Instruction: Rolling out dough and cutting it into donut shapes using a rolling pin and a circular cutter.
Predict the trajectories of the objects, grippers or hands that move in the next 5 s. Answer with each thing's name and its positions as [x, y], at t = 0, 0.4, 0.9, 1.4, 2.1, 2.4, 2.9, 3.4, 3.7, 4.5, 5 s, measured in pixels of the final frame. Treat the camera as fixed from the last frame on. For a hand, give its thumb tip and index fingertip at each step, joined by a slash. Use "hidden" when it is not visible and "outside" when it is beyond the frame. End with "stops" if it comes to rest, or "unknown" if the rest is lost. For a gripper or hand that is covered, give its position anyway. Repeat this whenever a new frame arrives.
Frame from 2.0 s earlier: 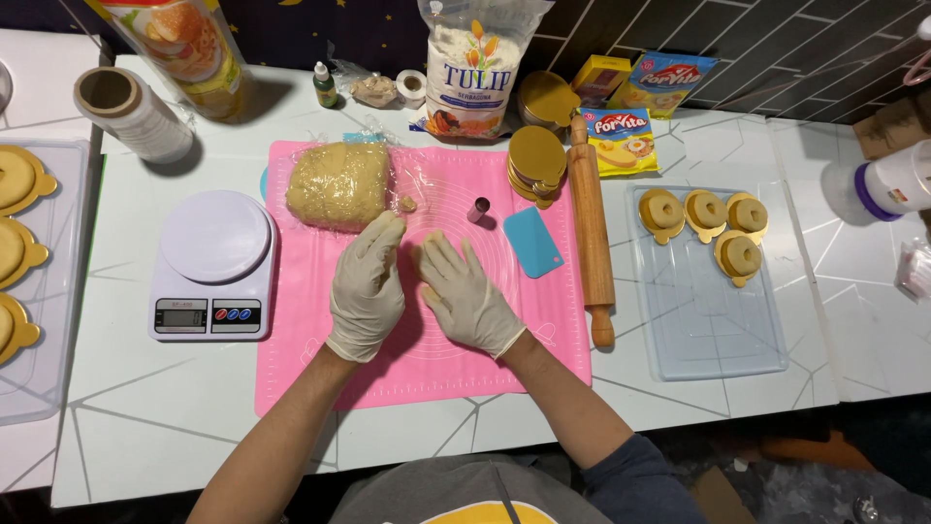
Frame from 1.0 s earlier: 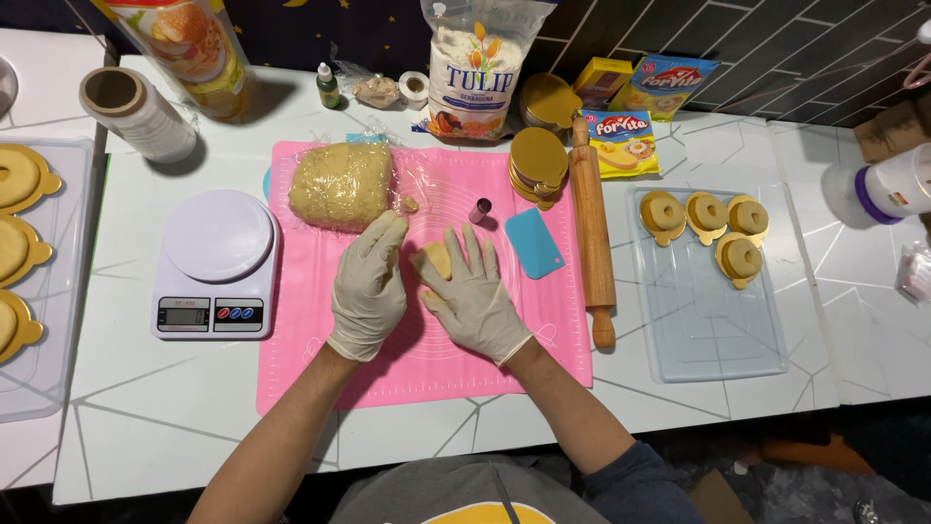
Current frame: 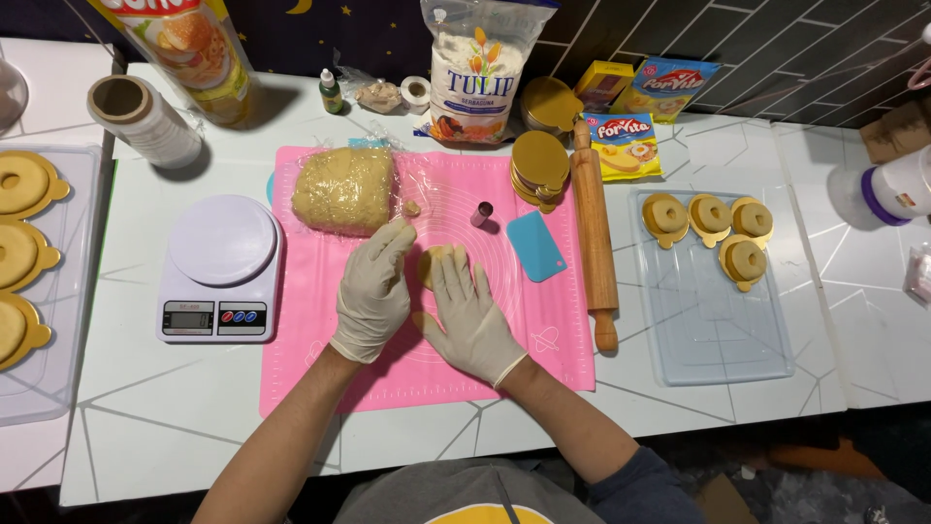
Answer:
left hand: [400, 249]/[418, 227] [461, 302]/[459, 254] [474, 319]/[463, 259] [467, 302]/[460, 263] [473, 308]/[458, 253] [437, 275]/[426, 232] [431, 280]/[427, 240] [417, 274]/[419, 230] [399, 272]/[406, 229] stops
right hand: [416, 319]/[433, 262] [488, 258]/[478, 233] [487, 260]/[473, 238] [488, 259]/[472, 237] [487, 260]/[471, 238] [473, 264]/[460, 238] [437, 288]/[449, 241] [433, 290]/[447, 243] [419, 301]/[434, 252] [411, 301]/[418, 256] [413, 307]/[412, 265]

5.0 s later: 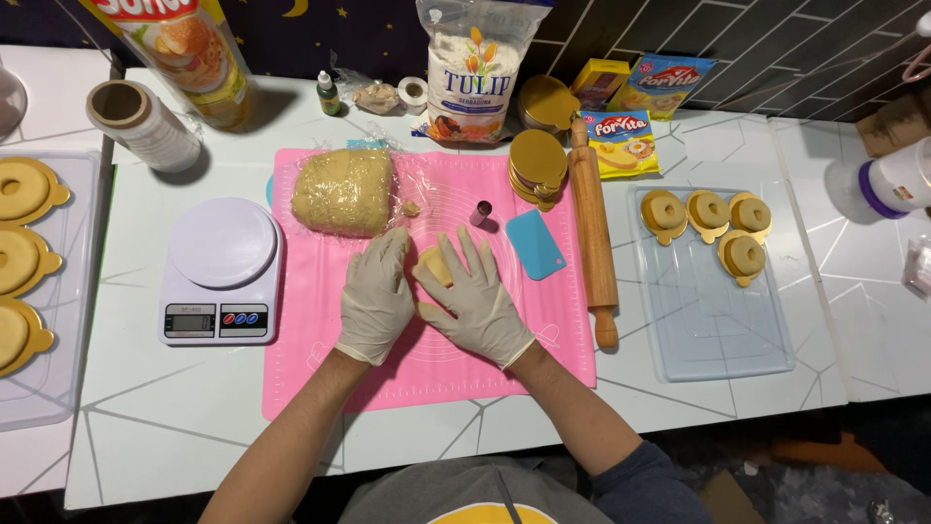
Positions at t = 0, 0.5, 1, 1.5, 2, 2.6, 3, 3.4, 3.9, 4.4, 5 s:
left hand: [399, 273]/[406, 231] [399, 272]/[408, 230] [406, 275]/[422, 231] [465, 304]/[455, 260] [474, 315]/[458, 263] [473, 302]/[461, 263] [439, 278]/[431, 240] [426, 269]/[414, 231] [400, 272]/[397, 225] stops
right hand: [414, 307]/[412, 264] [429, 295]/[422, 278] [453, 294]/[438, 283] [482, 257]/[467, 244] [485, 257]/[469, 244] [479, 260]/[464, 245] [449, 275]/[444, 243] [444, 278]/[439, 239] [429, 290]/[426, 249] [427, 293]/[413, 257] [431, 295]/[414, 261]

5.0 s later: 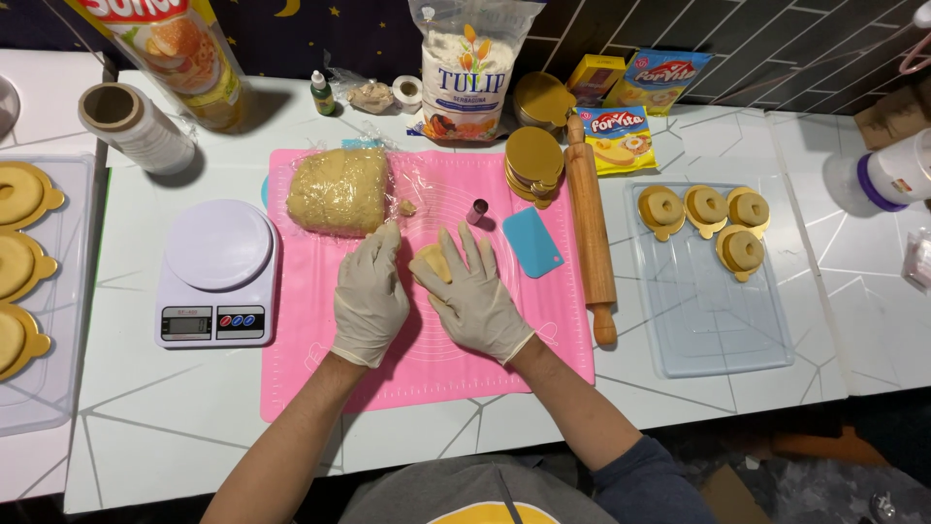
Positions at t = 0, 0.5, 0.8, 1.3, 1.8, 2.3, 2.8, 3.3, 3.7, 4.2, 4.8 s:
left hand: [391, 267]/[395, 225] [392, 270]/[398, 225] [397, 269]/[404, 225] [470, 320]/[458, 257] [468, 305]/[459, 254] [477, 311]/[464, 256] [406, 263]/[405, 227] [395, 266]/[401, 230] stops
right hand: [427, 294]/[409, 260] [413, 325]/[414, 261] [410, 327]/[410, 265] [484, 255]/[466, 225] [492, 252]/[470, 228] [494, 252]/[472, 228] [455, 274]/[440, 244] [437, 281]/[429, 245] [436, 277]/[427, 239] [428, 285]/[416, 249] [427, 293]/[410, 262]

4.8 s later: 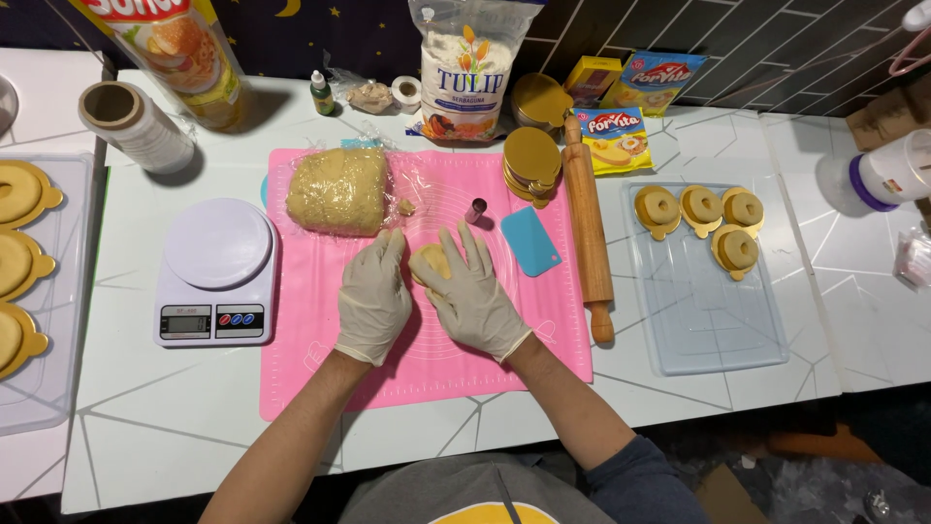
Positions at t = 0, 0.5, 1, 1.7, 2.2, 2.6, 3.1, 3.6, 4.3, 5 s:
left hand: [394, 267]/[403, 228] [394, 269]/[403, 228] [394, 270]/[404, 229] [423, 287]/[440, 243] [461, 300]/[455, 257] [475, 304]/[461, 261] [390, 256]/[397, 220] stops
right hand: [427, 292]/[411, 261] [438, 292]/[418, 266] [445, 299]/[423, 281] [472, 281]/[448, 270] [492, 263]/[468, 250] [494, 264]/[469, 248] [451, 277]/[440, 245] [428, 283]/[424, 244] [424, 279]/[421, 240] [419, 294]/[408, 263]

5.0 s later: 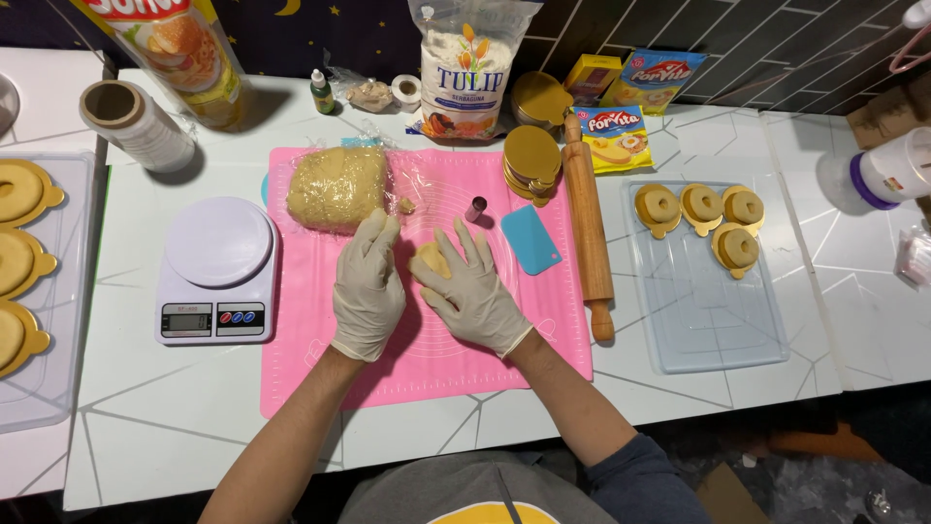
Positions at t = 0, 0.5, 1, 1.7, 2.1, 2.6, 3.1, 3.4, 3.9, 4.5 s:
small metal tube cutter: [476, 208] [476, 208] [476, 208] [476, 208] [476, 208] [476, 208] [476, 208] [476, 208] [476, 210] [438, 251]
left hand: [386, 251]/[398, 221] [386, 250]/[398, 223] [391, 249]/[404, 222] [453, 295]/[447, 251] [466, 303]/[457, 257] [445, 282]/[423, 230] [470, 309]/[446, 247] [469, 311]/[443, 246] [362, 239]/[364, 205] [379, 245]/[391, 218]
right hand: [418, 293]/[407, 262] [420, 314]/[411, 271] [439, 302]/[432, 278] [480, 257]/[471, 247] [480, 252]/[473, 241] [505, 232]/[499, 220] [503, 230]/[502, 213] [499, 232]/[500, 216] [483, 216]/[502, 183] [429, 242]/[427, 234]

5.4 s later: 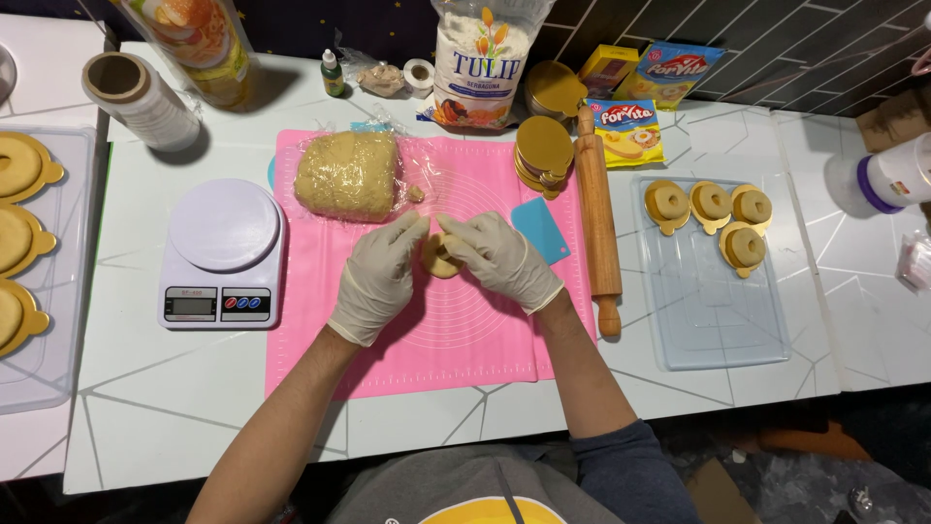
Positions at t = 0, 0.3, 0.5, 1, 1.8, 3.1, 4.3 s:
small metal tube cutter: [444, 247] [453, 244] [454, 246] [453, 246] [451, 251] [445, 247] [469, 229]
left hand: [408, 243]/[431, 219] [431, 249]/[453, 238] [433, 249]/[454, 236] [436, 258]/[454, 242] [429, 264]/[445, 250] [408, 246]/[426, 227] [411, 241]/[419, 221]
right hand: [451, 245]/[438, 230] [449, 233]/[444, 233] [442, 235]/[440, 234] [434, 233]/[439, 240] [432, 233]/[439, 249] [452, 230]/[451, 241] [466, 223]/[464, 208]

